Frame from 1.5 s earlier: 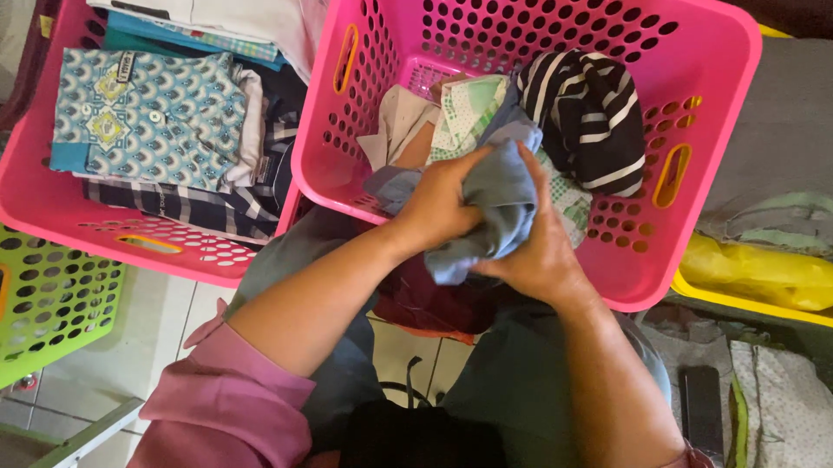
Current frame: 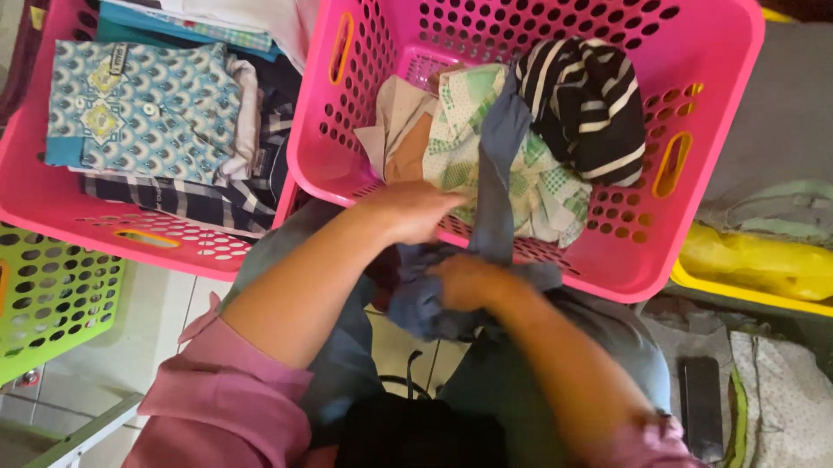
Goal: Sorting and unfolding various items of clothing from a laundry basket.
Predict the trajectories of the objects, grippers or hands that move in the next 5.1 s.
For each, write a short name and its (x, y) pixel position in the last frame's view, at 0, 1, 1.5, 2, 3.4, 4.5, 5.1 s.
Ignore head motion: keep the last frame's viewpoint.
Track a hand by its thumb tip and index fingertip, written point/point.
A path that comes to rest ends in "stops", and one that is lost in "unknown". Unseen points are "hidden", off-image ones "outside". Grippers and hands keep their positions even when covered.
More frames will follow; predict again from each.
blue-grey garment: (449, 279) (441, 277) (445, 280) (434, 274) (429, 296) stops
green and white patchwork garment: (482, 156) (482, 156) (482, 156) (482, 156) (482, 156) (499, 151) (495, 165)
left hand: (442, 253)/(472, 210) (447, 188)/(463, 165) (447, 215)/(460, 181) (468, 183)/(497, 151) (456, 210)/(465, 171) (474, 175)/(488, 141) (489, 157)/(499, 132)
right hand: (442, 298)/(428, 277) (470, 182)/(466, 183) (490, 204)/(506, 180) (479, 199)/(491, 173) (454, 277)/(452, 221) (527, 168)/(521, 159) (497, 230)/(523, 172)

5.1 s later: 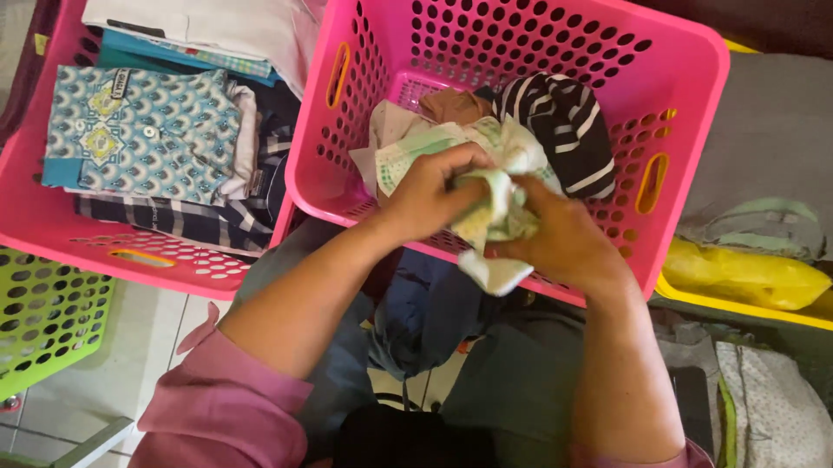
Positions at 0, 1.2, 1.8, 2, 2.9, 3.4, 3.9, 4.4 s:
green and white patchwork garment: (488, 189) (482, 178) (512, 187) (516, 187) (521, 183) (490, 186) (504, 195) (516, 176)
left hand: (483, 181)/(492, 158) (468, 194)/(476, 167) (462, 182)/(479, 171) (480, 192)/(480, 189) (456, 168)/(471, 156) (487, 207)/(492, 188) (457, 186)/(465, 165) (455, 160)/(463, 157)
right hand: (492, 250)/(515, 195) (468, 213)/(474, 144) (543, 215)/(552, 170) (496, 237)/(521, 139) (570, 178)/(602, 155) (465, 232)/(498, 137) (526, 199)/(531, 176) (547, 175)/(568, 142)

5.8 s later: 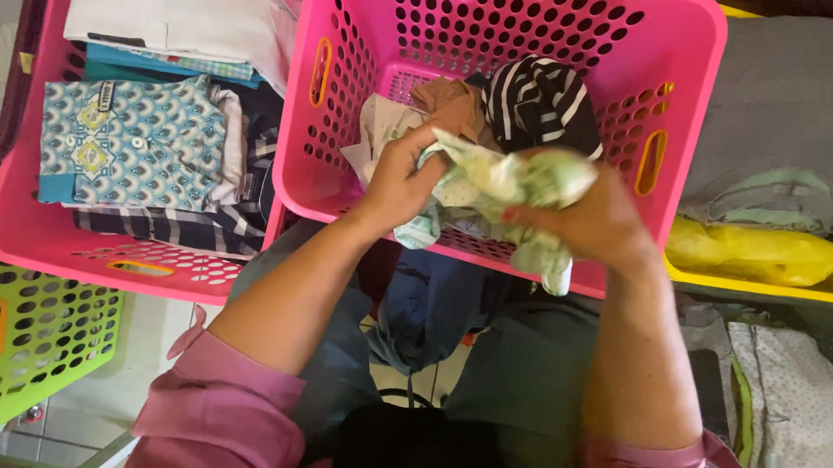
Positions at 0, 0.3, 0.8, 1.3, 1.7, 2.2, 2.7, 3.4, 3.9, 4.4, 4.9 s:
green and white patchwork garment: (505, 189) (486, 195) (510, 182) (481, 181) (481, 187) (508, 179) (489, 170) (481, 147) (476, 179) (518, 164) (485, 174)
left hand: (445, 156)/(461, 142) (463, 176)/(477, 143) (477, 179)/(468, 185) (468, 207)/(467, 173) (461, 207)/(470, 152) (472, 192)/(476, 178) (490, 202)/(477, 133) (453, 173)/(462, 161) (456, 173)/(463, 162) (481, 214)/(482, 165) (466, 169)/(473, 155)
right hand: (502, 226)/(521, 168) (490, 229)/(490, 199) (532, 189)/(557, 140) (496, 217)/(499, 145) (495, 193)/(503, 182) (537, 164)/(562, 114) (519, 176)/(523, 158) (512, 179)/(534, 126) (463, 242)/(475, 196) (569, 185)/(570, 150) (511, 190)/(512, 154)

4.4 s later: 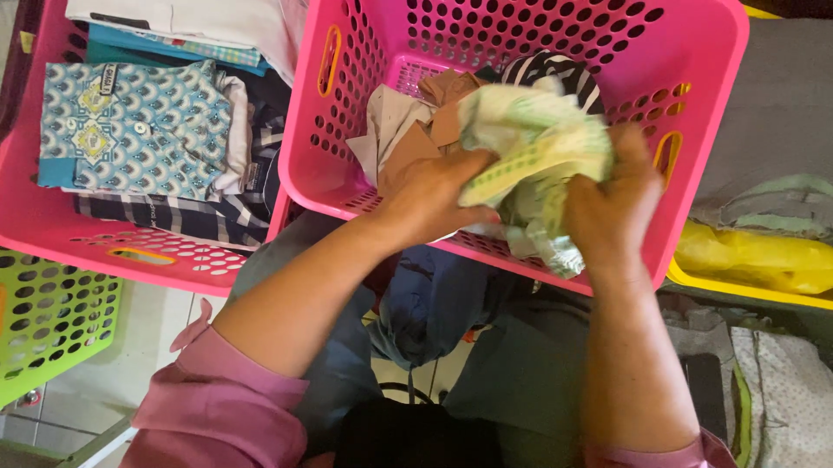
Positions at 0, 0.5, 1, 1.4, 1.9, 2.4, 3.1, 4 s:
green and white patchwork garment: (531, 162) (497, 172) (524, 185) (505, 189) (506, 182) (501, 184) (507, 183) (535, 197)
left hand: (492, 213)/(494, 163) (477, 166)/(485, 152) (495, 213)/(485, 156) (470, 193)/(479, 173) (477, 198)/(480, 174) (477, 206)/(482, 176) (472, 183)/(480, 139) (459, 194)/(486, 160)
right hand: (582, 185)/(585, 150) (524, 189)/(527, 152) (531, 212)/(533, 157) (503, 239)/(495, 186) (530, 205)/(524, 171) (496, 215)/(504, 189) (509, 189)/(518, 171) (555, 184)/(588, 151)

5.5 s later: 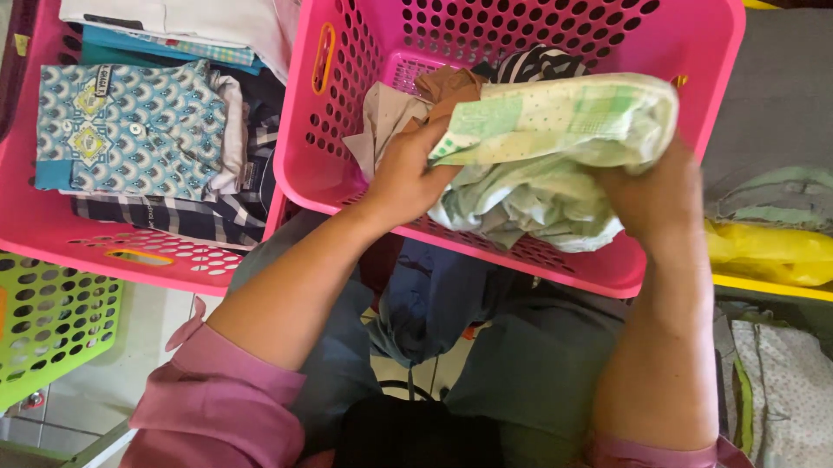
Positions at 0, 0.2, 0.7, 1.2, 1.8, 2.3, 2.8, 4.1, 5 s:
green and white patchwork garment: (540, 159) (521, 158) (497, 177) (522, 168) (501, 191) (488, 199) (489, 207) (485, 195) (464, 188)
left hand: (456, 164)/(468, 126) (455, 169)/(468, 133) (470, 200)/(467, 172) (459, 168)/(466, 145) (458, 168)/(466, 131) (448, 154)/(456, 132) (469, 190)/(477, 136) (478, 179)/(490, 158) (470, 168)/(469, 120)
right hand: (585, 170)/(609, 143) (542, 201)/(596, 115) (498, 195)/(491, 151) (557, 158)/(566, 135) (509, 190)/(520, 154) (504, 257)/(508, 157) (490, 203)/(488, 151) (455, 237)/(468, 188) (486, 225)/(476, 190)

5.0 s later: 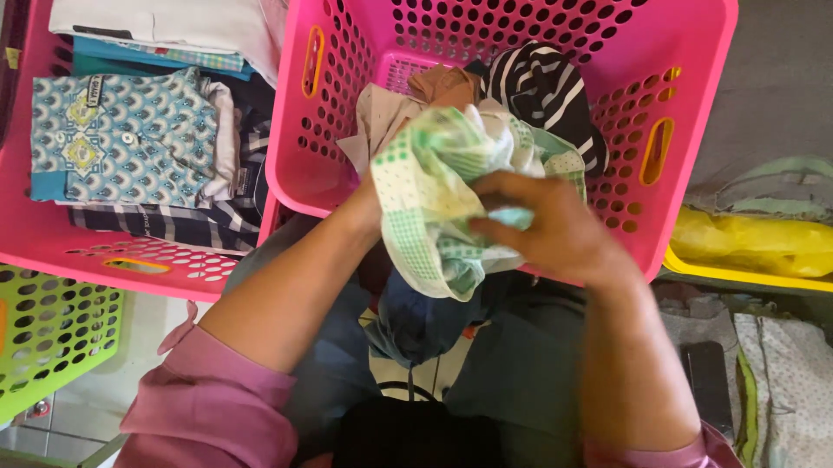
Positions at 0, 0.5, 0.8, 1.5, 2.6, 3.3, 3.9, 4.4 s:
green and white patchwork garment: (453, 192) (438, 202) (490, 183) (484, 224) (503, 193) (424, 177) (499, 139) (471, 180)
left hand: (460, 172)/(458, 123) (436, 152)/(424, 99) (421, 144)/(419, 102) (461, 233)/(477, 189) (442, 190)/(446, 101) (448, 163)/(433, 96) (385, 111)/(304, 47) (451, 184)/(442, 109)
right hand: (475, 229)/(463, 194) (508, 194)/(502, 158) (589, 133)/(591, 134) (536, 197)/(533, 118) (599, 142)/(597, 147) (477, 243)/(521, 96) (512, 162)/(573, 95) (521, 234)/(567, 91)

